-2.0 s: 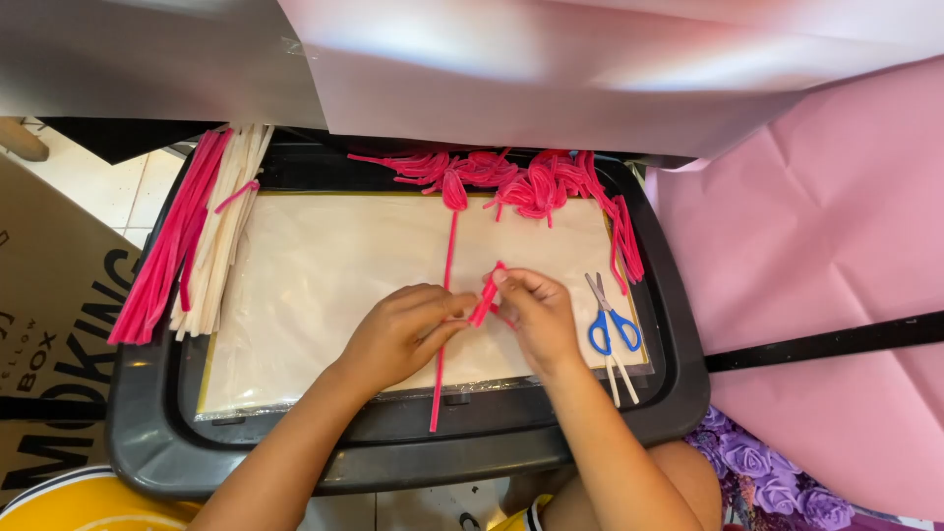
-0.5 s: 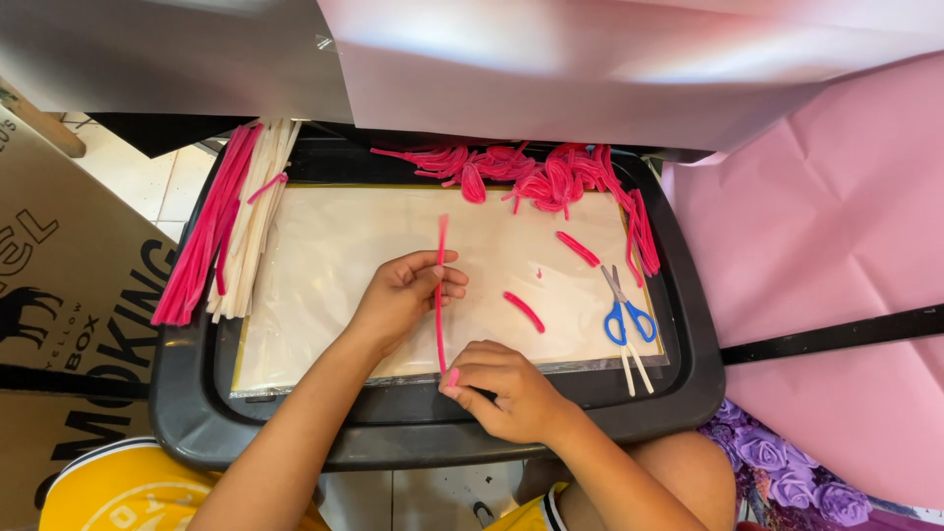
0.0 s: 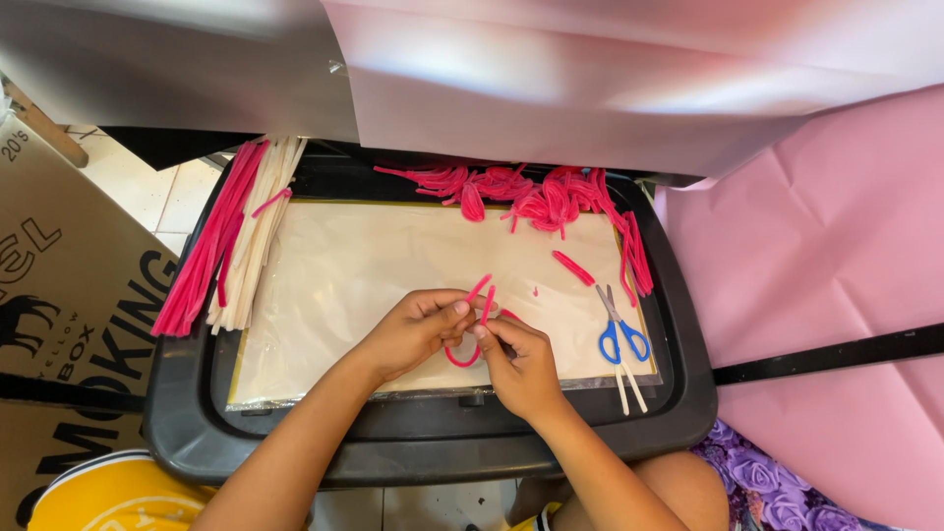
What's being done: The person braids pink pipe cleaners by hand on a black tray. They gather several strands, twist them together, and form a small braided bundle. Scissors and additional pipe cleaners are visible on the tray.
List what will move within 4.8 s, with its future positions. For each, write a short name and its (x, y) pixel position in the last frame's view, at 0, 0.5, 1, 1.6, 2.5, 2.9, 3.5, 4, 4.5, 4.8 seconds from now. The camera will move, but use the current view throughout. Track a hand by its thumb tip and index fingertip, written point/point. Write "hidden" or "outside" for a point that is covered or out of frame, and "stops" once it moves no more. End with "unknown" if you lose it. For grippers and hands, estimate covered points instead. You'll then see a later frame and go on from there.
long pink pipe cleaner: (462, 354) (455, 343) (455, 372) (459, 379) (448, 378) (452, 385) (460, 377) (458, 380) (453, 381) (484, 326)
left hand: (467, 307)/(489, 306) (472, 311)/(484, 321) (465, 335)/(460, 363) (461, 339)/(470, 357) (471, 331)/(468, 367) (473, 334)/(467, 371) (467, 329)/(483, 356) (473, 334)/(479, 372) (472, 335)/(485, 350) (477, 341)/(476, 373)
right hand: (480, 325)/(476, 351) (471, 334)/(469, 336) (476, 313)/(469, 315) (471, 318)/(465, 325) (469, 320)/(458, 316) (465, 326)/(453, 322) (479, 314)/(472, 303) (472, 319)/(461, 322) (472, 321)/(462, 328) (504, 297)/(494, 300)

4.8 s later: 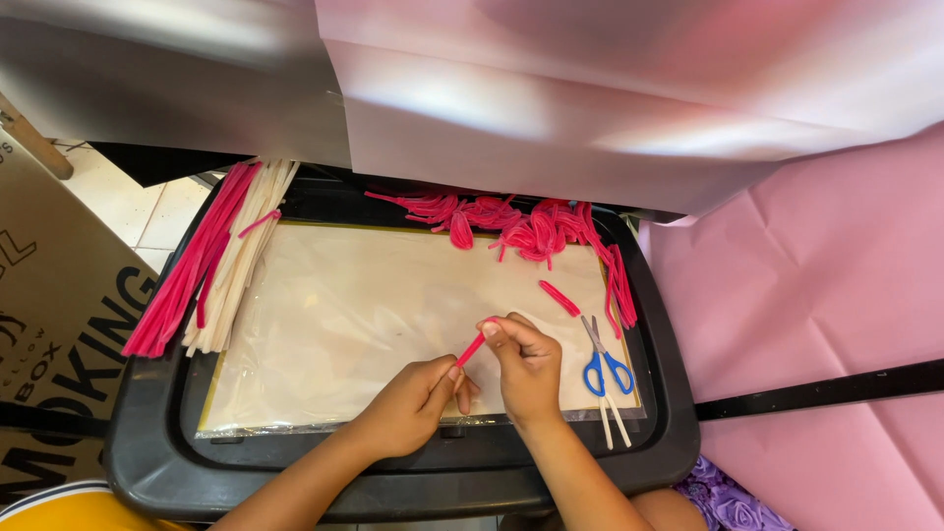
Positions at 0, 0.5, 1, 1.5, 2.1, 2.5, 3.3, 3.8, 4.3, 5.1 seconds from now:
long pink pipe cleaner: (466, 354) (472, 342) (481, 335) (487, 339) (496, 358) (484, 373) (474, 354) (491, 345) (471, 358) (467, 334)
left hand: (459, 369)/(457, 403) (455, 368)/(445, 383) (454, 366)/(436, 383) (457, 381)/(440, 396) (451, 367)/(456, 383) (480, 404)/(495, 397) (482, 394)/(468, 411) (468, 391)/(494, 382) (473, 383)/(486, 364) (462, 359)/(474, 364)
right hand: (487, 325)/(477, 327) (505, 310)/(495, 309) (522, 301)/(513, 297) (527, 300)/(521, 296) (525, 304)/(523, 302) (494, 316)/(491, 319) (485, 318)/(481, 326) (518, 300)/(512, 295) (473, 323)/(465, 320) (461, 334)/(453, 336)

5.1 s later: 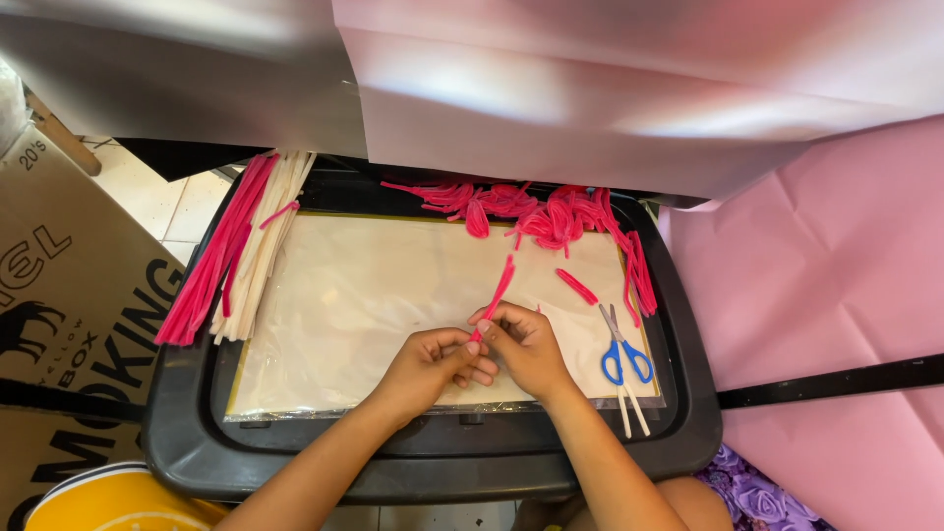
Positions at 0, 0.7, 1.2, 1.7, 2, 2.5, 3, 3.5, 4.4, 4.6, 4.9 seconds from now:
long pink pipe cleaner: (484, 322) (460, 338) (479, 344) (465, 346) (467, 344) (475, 342) (473, 343) (466, 337) stops
short pink pipe cleaner piece: hidden hidden hidden (516, 333) (514, 340) (485, 348) (480, 350) (479, 352) (478, 355) (473, 365) (476, 352)
left hand: (479, 346)/(492, 352) (459, 327)/(472, 328) (471, 341)/(474, 340) (477, 357)/(471, 351) (477, 353)/(471, 346) (486, 354)/(478, 346) (478, 353)/(472, 344) (474, 345)/(469, 335) (459, 342)/(452, 338) (469, 352)/(461, 347) (472, 345)/(463, 340)
right hand: (478, 322)/(470, 323) (477, 317)/(480, 318) (495, 313)/(503, 316) (524, 350)/(522, 336) (521, 341)/(511, 326) (491, 353)/(481, 347) (485, 354)/(490, 339) (498, 332)/(498, 321) (485, 324)/(486, 332) (465, 354)/(461, 352) (465, 380)/(473, 337)

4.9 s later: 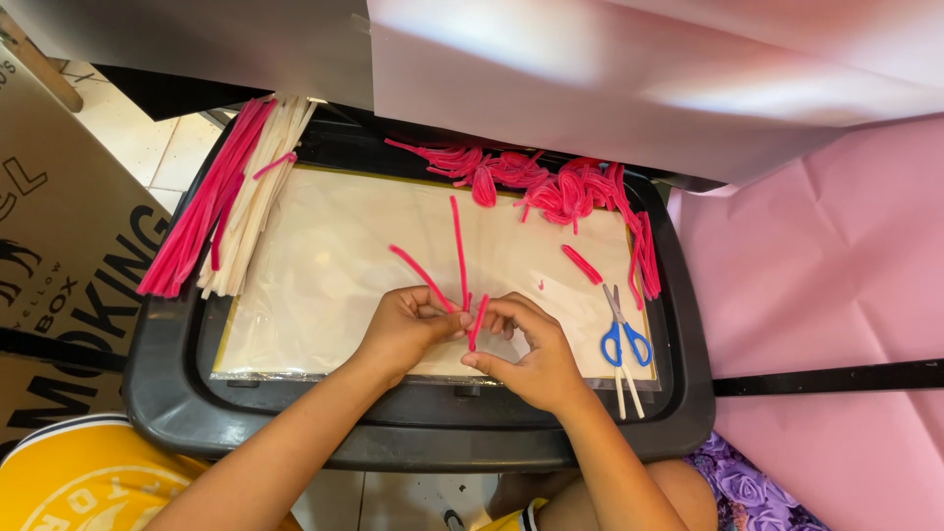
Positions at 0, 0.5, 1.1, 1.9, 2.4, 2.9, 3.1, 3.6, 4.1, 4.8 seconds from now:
long pink pipe cleaner: (462, 308) (459, 304) (466, 307) (487, 322) (488, 318) (474, 298) (475, 298) (468, 296) (474, 299) (461, 286)
short pink pipe cleaner piece: (476, 327) (450, 326) (491, 302) (503, 350) (504, 345) (488, 303) (487, 305) (464, 324) (485, 320) (482, 329)
left hand: (471, 319)/(462, 313) (471, 315)/(461, 307) (473, 325)/(464, 318) (482, 344)/(489, 336) (489, 336)/(498, 324) (474, 313)/(482, 301) (474, 311)/(484, 300) (465, 307)/(478, 295) (475, 308)/(487, 299) (470, 306)/(476, 289)
right hand: (463, 355)/(475, 312) (466, 334)/(461, 337) (501, 309)/(498, 311) (489, 329)/(478, 332) (494, 320)/(489, 298) (479, 309)/(471, 300) (471, 316)/(459, 306) (453, 336)/(455, 359) (471, 319)/(463, 322) (571, 271)/(580, 246)

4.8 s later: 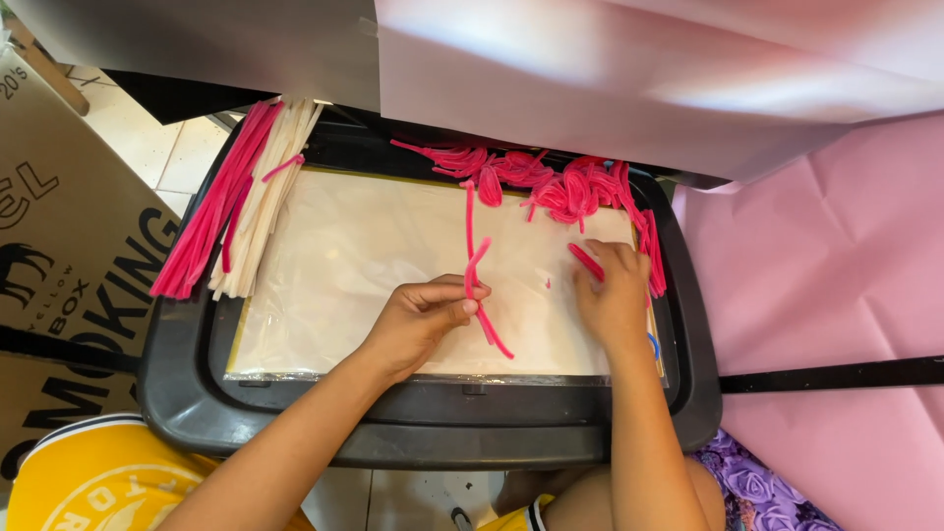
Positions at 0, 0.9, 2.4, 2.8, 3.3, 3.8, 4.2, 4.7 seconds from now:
long pink pipe cleaner: (470, 288) (498, 303) (496, 309) (480, 297) (483, 295) (469, 286) (489, 304) (494, 310)
short pink pipe cleaner piece: (491, 330) (490, 355) (494, 353) (493, 336) (491, 336) (486, 328) (502, 344) (516, 343)
short pink pipe cleaner piece: (587, 261) (510, 310) (505, 323) (511, 312) (511, 315) (517, 312) (513, 328) (534, 352)
left hand: (479, 307)/(485, 291) (495, 326)/(501, 312) (499, 327)/(504, 312) (483, 311)/(490, 297) (487, 315)/(495, 302) (474, 300)/(486, 293) (489, 316)/(508, 306) (488, 320)/(509, 317)
right hand: (578, 272)/(587, 247) (497, 327)/(502, 318) (494, 332)/(493, 338) (504, 319)/(507, 323) (501, 320)/(506, 322) (531, 313)/(535, 304) (524, 331)/(509, 325) (516, 338)/(504, 335)

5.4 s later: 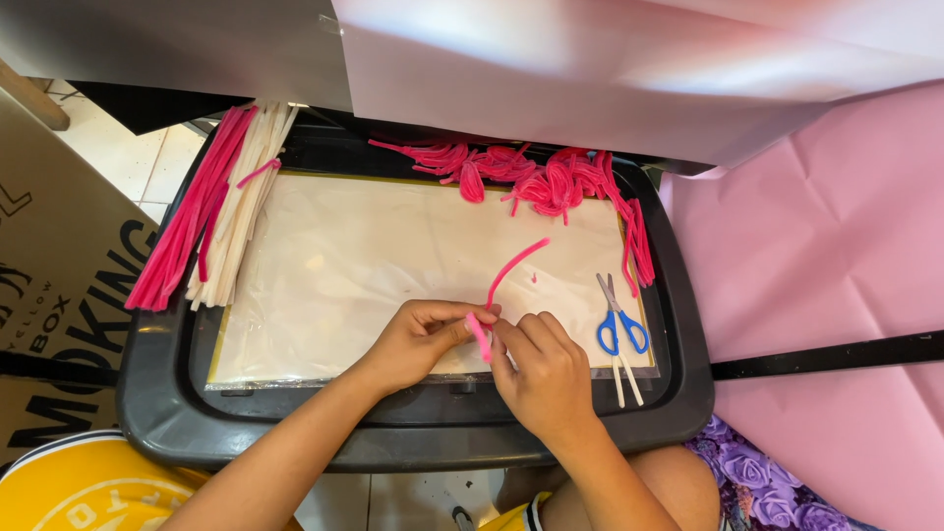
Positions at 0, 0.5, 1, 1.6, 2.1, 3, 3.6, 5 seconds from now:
long pink pipe cleaner: (484, 313) (481, 309) (477, 304) (452, 295) (466, 305) (469, 302) stops
short pink pipe cleaner piece: hidden hidden (488, 340) (483, 319) (485, 304) (489, 313) (490, 311) (466, 341)
short pink pipe cleaner piece: (510, 343) (508, 341) (505, 314) (506, 323) (506, 319) (514, 320) (515, 317) (490, 340)
left hand: (477, 325)/(495, 318) (478, 320)/(496, 314) (476, 312)/(491, 300) (469, 311)/(476, 296) (465, 321)/(473, 312) (477, 319)/(484, 306) (473, 318)/(479, 306) (474, 307)/(475, 298)
right hand: (498, 328)/(496, 330) (494, 328)/(487, 323) (516, 315)/(511, 314) (501, 320)/(494, 326) (505, 319)/(497, 324) (517, 315)/(507, 322) (515, 313)/(509, 316) (472, 338)/(483, 316)

